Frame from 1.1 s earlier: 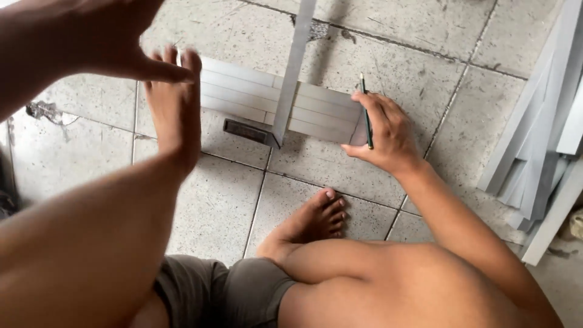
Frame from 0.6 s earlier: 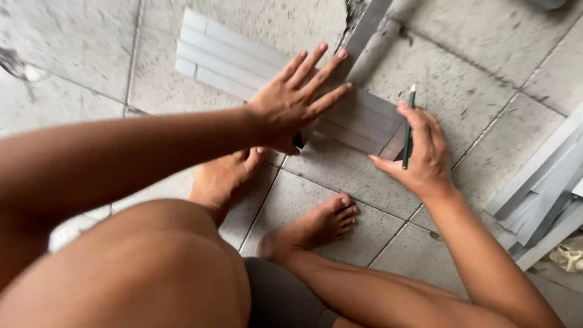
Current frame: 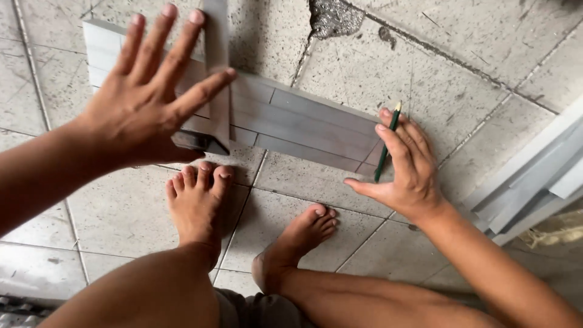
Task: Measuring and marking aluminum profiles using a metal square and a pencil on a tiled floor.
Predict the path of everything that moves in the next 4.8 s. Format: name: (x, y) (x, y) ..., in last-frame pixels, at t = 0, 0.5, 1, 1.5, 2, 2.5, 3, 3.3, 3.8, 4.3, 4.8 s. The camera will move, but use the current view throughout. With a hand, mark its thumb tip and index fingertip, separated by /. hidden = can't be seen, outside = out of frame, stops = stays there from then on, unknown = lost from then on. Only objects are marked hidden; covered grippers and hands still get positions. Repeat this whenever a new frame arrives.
metal try square: (217, 59) (211, 29) (225, 12) (249, 9) (257, 25) (256, 31) (253, 31) (253, 31) (251, 31) (250, 27) (224, 21)
green pencil: (387, 143) (555, 204) (497, 184) (310, 130) (296, 134) (289, 132) (288, 132) (290, 131) (289, 131) (286, 133) (304, 150)
left hand: (181, 139)/(235, 67) (195, 143)/(224, 40) (201, 150)/(225, 51) (209, 160)/(246, 56) (219, 159)/(257, 58) (221, 153)/(258, 58) (221, 154)/(258, 59) (217, 153)/(258, 59) (217, 153)/(258, 58) (222, 146)/(259, 56) (203, 153)/(236, 55)
right hand: (347, 175)/(382, 127) (457, 215)/(568, 170) (442, 212)/(490, 134) (298, 125)/(296, 93) (282, 126)/(278, 117) (274, 124)/(273, 113) (276, 123)/(271, 113) (277, 120)/(273, 115) (275, 121)/(272, 113) (274, 127)/(270, 113) (287, 142)/(284, 134)

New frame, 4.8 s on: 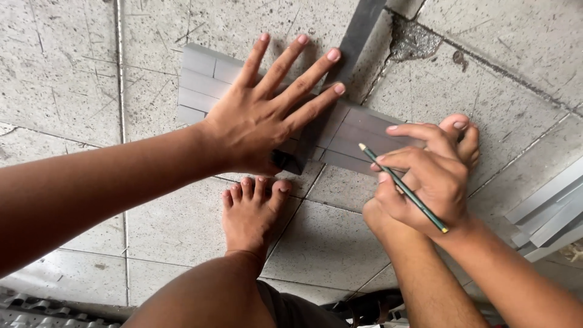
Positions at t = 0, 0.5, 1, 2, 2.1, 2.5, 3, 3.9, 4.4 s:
metal try square: (346, 56) (217, 22) outside outside outside outside outside outside outside
green pencil: (403, 188) (383, 165) (248, 146) (212, 121) (211, 121) (208, 120) (205, 198) outside (428, 217)
left hand: (282, 176)/(342, 87) (186, 157)/(234, 49) (173, 157)/(175, 29) (163, 156)/(172, 27) (163, 156)/(172, 28) (161, 157)/(169, 28) (163, 155)/(169, 27) (166, 132)/outside (167, 41)/outside
right hand: (382, 176)/(380, 169) (361, 153)/(363, 132) (237, 136)/(222, 110) (198, 113)/(185, 94) (198, 113)/(185, 94) (194, 112)/(181, 95) (187, 186)/(182, 183) (557, 295)/(565, 256) (437, 226)/(451, 204)

